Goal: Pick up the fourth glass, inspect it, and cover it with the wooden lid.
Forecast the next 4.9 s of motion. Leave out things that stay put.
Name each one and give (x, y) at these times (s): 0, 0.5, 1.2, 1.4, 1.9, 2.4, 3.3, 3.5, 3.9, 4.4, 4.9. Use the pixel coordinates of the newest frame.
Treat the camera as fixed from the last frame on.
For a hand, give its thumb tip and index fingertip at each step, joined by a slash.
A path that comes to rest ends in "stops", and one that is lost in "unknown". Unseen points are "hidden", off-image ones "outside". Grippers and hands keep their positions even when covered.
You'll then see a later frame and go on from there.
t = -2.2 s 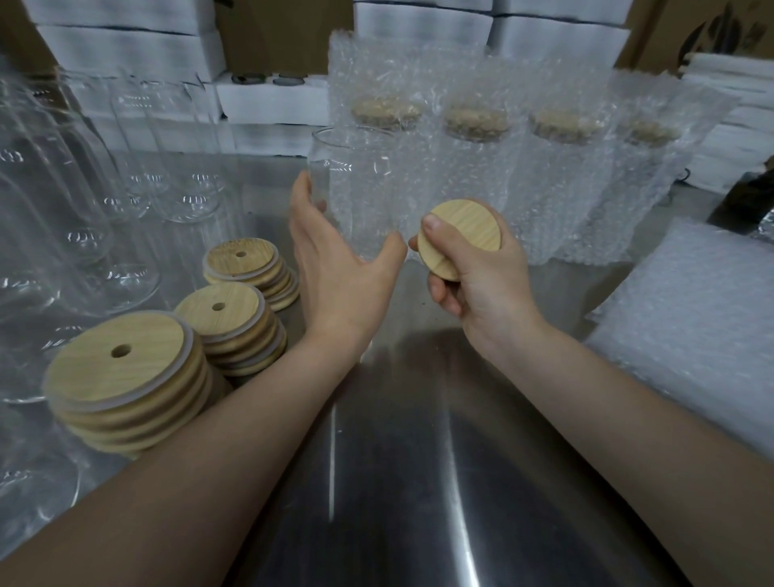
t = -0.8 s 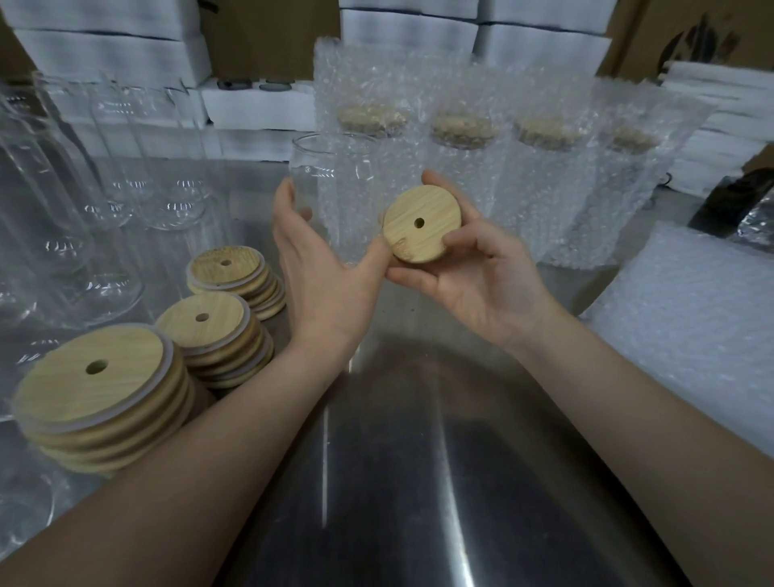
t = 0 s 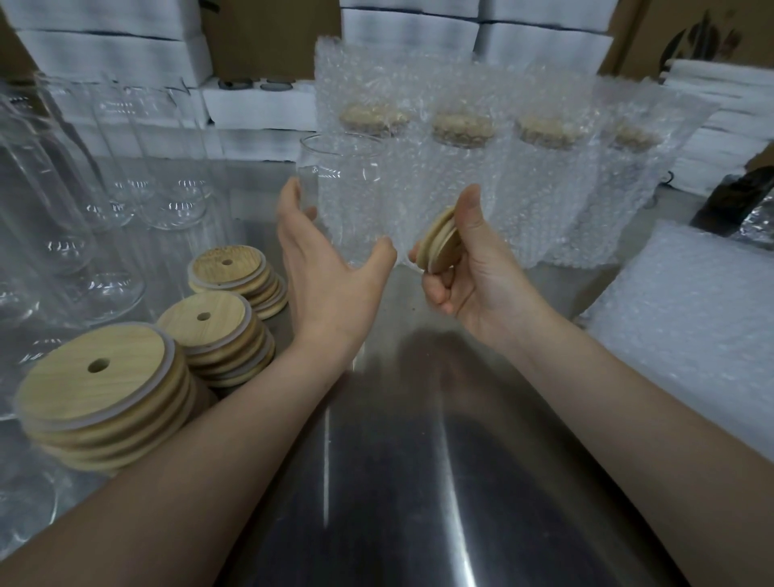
clear drinking glass: (340, 215) (340, 216) (340, 216) (340, 215) (341, 215) (341, 216) (348, 210) (374, 217) (399, 229) stops
round wooden lid: (440, 240) (437, 234) (438, 217) (444, 212) (435, 230) (437, 238) (476, 204) (492, 184) (474, 174) (465, 183) (457, 184)
left hand: (385, 235)/(295, 178) (386, 237)/(297, 179) (388, 234)/(297, 178) (385, 235)/(297, 178) (386, 237)/(296, 179) (386, 238)/(296, 177) (395, 240)/(305, 183) (402, 254)/(330, 176) (409, 271)/(373, 172) (414, 276)/(379, 173) (408, 278)/(376, 177)
right hand: (475, 188)/(417, 238) (460, 187)/(423, 225) (424, 231)/(421, 208) (419, 233)/(428, 207) (404, 240)/(426, 189) (438, 201)/(434, 206) (507, 179)/(485, 147) (519, 164)/(504, 124) (470, 190)/(475, 123) (460, 200)/(461, 135) (453, 202)/(446, 139)

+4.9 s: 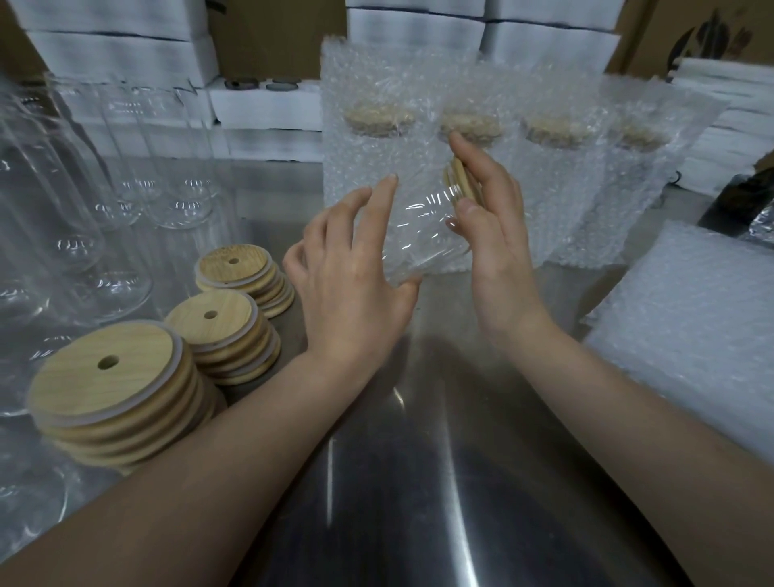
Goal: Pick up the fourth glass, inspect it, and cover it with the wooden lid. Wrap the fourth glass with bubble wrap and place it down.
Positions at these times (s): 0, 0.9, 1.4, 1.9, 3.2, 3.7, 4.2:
clear drinking glass: (402, 230) (381, 215) (346, 217) (339, 218) stops
round wooden lid: (463, 184) (396, 141) (347, 142) (335, 141) stops
bubble wrap pouch: (693, 324) (693, 324) (687, 325) (681, 325) (535, 310) (467, 295) (473, 314)
left hand: (413, 278)/(381, 177) (426, 241)/(332, 179) (391, 232)/(295, 190) (385, 233)/(275, 168) (500, 310)/(491, 276) (448, 262)/(414, 270) (431, 231)/(418, 269)
right hand: (459, 202)/(452, 139) (544, 201)/(529, 218) (614, 278)/(624, 268) (638, 257)/(627, 253) (547, 199)/(522, 175) (455, 208)/(460, 218) (415, 283)/(413, 248)

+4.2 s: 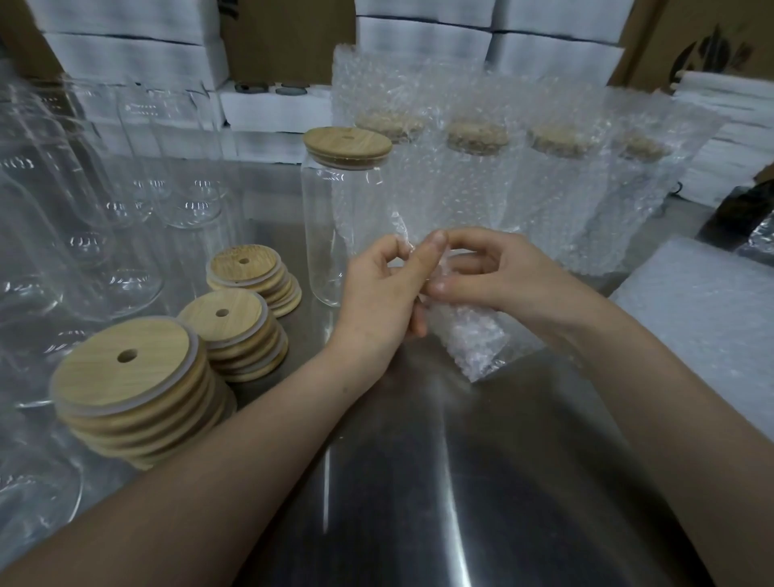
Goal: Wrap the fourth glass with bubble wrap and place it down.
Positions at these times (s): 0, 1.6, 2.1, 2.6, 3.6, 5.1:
clear drinking glass: (346, 224) (344, 222) (492, 160) (516, 176) (514, 191) (483, 180)
round wooden lid: (347, 145) (346, 144) (587, 85) (583, 77) (585, 93) (545, 84)
bubble wrap pouch: (484, 315) hidden (488, 292) (488, 298) (484, 281) (454, 251)
right hand: (422, 286)/(420, 252) (310, 220)/(353, 126) (523, 126)/(558, 108) (524, 145)/(598, 73) (507, 152)/(590, 98) (470, 161)/(576, 67)

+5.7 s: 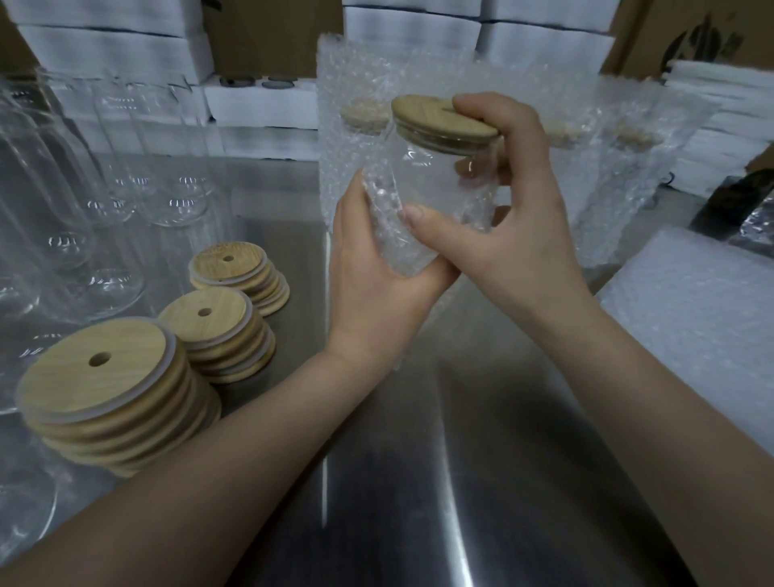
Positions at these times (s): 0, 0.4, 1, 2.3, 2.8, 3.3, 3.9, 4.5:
clear drinking glass: (429, 218) (422, 245) (431, 247) (448, 251) (448, 250) (450, 248) (443, 245) (436, 238)
round wooden lid: (443, 122) (428, 156) (447, 157) (461, 160) (465, 160) (469, 161) (456, 156) (443, 148)
bubble wrap pouch: (417, 260) (422, 253) (431, 232) (449, 218) (441, 219) (447, 224) (443, 225) (436, 224)
left hand: (462, 237)/(396, 163) (459, 221)/(391, 157) (437, 185)/(433, 156) (408, 312)/(400, 214) (378, 304)/(386, 278) (444, 154)/(454, 138) (383, 152)/(410, 131) (365, 152)/(398, 163)
right hand: (407, 206)/(452, 108) (418, 191)/(432, 147) (541, 177)/(534, 121) (523, 143)/(527, 135) (524, 148)/(523, 139) (513, 149)/(504, 148) (515, 165)/(519, 148) (488, 156)/(477, 168)

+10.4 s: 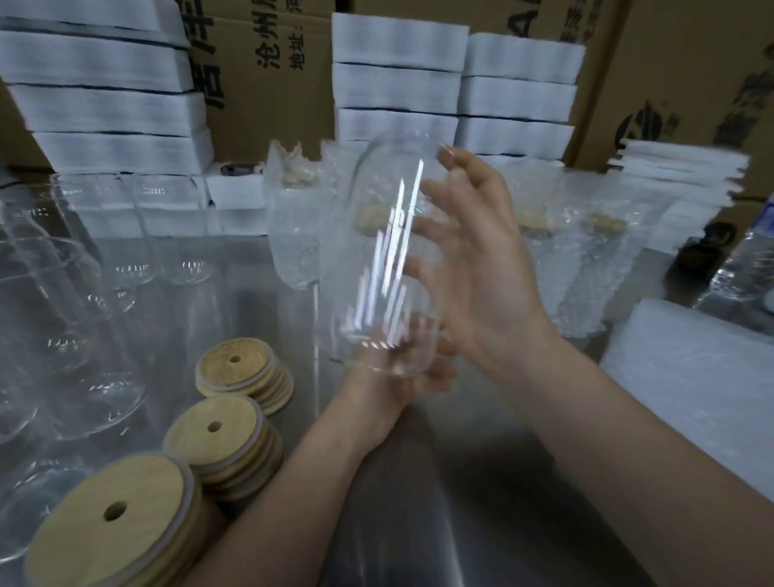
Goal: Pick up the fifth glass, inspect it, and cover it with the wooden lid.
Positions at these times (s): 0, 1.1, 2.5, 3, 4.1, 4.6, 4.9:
clear drinking glass: (393, 254) (448, 339) (455, 346) (444, 346) (459, 337) (458, 342) (471, 344)
left hand: (427, 329)/(450, 331) (457, 325)/(411, 282) (419, 310)/(415, 264) (470, 312)/(410, 271) (461, 301)/(420, 265) (490, 309)/(429, 278) (460, 309)/(464, 296)
right hand: (438, 177)/(432, 159) (456, 300)/(481, 248) (506, 285)/(424, 296) (479, 281)/(421, 307) (497, 278)/(437, 285) (498, 267)/(446, 298) (504, 268)/(442, 298)

